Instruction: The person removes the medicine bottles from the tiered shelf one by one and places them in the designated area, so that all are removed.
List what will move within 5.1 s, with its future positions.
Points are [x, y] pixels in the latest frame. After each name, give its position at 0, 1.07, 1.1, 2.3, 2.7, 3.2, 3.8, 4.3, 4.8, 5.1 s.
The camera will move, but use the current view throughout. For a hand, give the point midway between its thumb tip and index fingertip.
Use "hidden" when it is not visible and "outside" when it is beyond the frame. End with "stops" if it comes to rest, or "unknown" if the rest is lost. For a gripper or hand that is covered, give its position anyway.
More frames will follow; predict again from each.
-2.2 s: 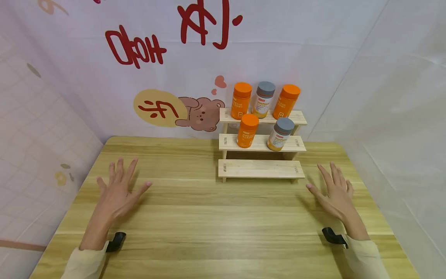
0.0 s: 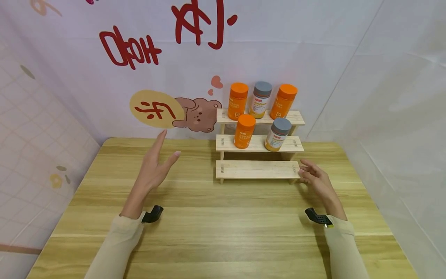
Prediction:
orange medicine bottle: [238, 101] [238, 101] [238, 101] [238, 101] [238, 101] [238, 101] [237, 102] [236, 101] [230, 101] [223, 99]
left hand: [170, 141] [184, 124] [185, 123] [213, 102] [220, 97] [229, 94] [239, 96] [238, 94] [230, 93] [225, 93]

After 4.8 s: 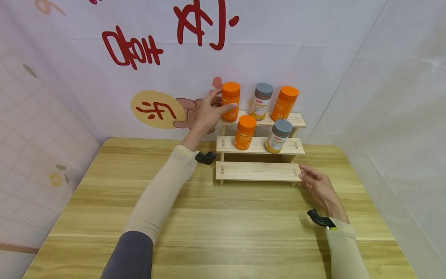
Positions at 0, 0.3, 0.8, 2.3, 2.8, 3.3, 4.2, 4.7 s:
orange medicine bottle: [231, 102] [224, 100] [214, 104] [195, 138] [196, 145] stops
left hand: [231, 94] [226, 93] [214, 97] [195, 135] [195, 141] [194, 143] [191, 131] [194, 122]

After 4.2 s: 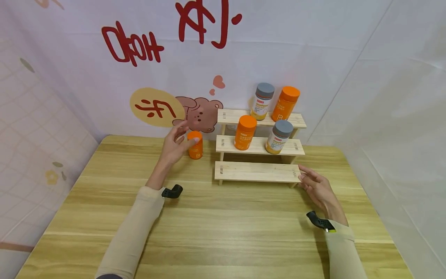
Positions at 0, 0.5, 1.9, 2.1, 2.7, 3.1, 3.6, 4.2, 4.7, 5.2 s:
white medicine bottle with gray cap: [263, 102] [263, 102] [263, 102] [263, 102] [263, 102] [263, 102] [263, 103] [259, 101] [252, 100] [245, 99]
left hand: [191, 130] [194, 121] [231, 100] [236, 98] [252, 93] [263, 91] [266, 93] [263, 91] [256, 92] [247, 91]

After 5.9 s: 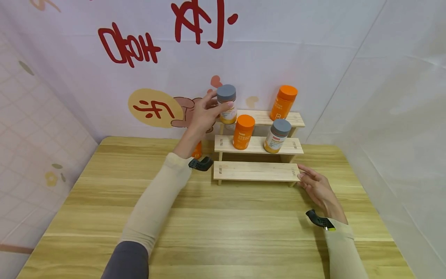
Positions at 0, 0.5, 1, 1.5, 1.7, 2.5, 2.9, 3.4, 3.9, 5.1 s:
white medicine bottle with gray cap: [227, 105] [216, 107] [197, 113] [183, 120] [180, 122] [169, 133] [168, 139] [171, 145] stops
left hand: [227, 95] [215, 100] [196, 106] [181, 113] [177, 114] [166, 126] [167, 134] [170, 139] [169, 139] [166, 119]

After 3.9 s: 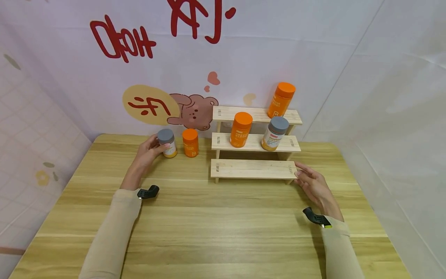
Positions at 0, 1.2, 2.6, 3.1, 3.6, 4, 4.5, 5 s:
left hand: [165, 137] [162, 116] [212, 97] [229, 90] [247, 81] [261, 80] [280, 82] [289, 86]

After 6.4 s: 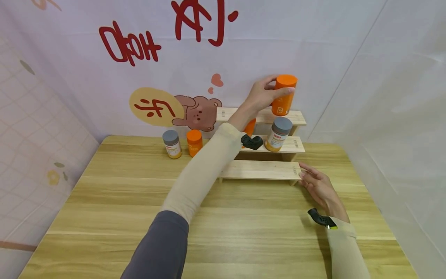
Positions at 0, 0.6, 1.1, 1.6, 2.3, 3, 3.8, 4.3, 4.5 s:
orange medicine bottle: [284, 95] [273, 90] [262, 93] [248, 101] [231, 112] [207, 130] [194, 147] [191, 157] [193, 160]
left hand: [291, 80] [278, 75] [266, 77] [251, 87] [231, 100] [206, 117] [193, 137] [192, 149] [193, 153]

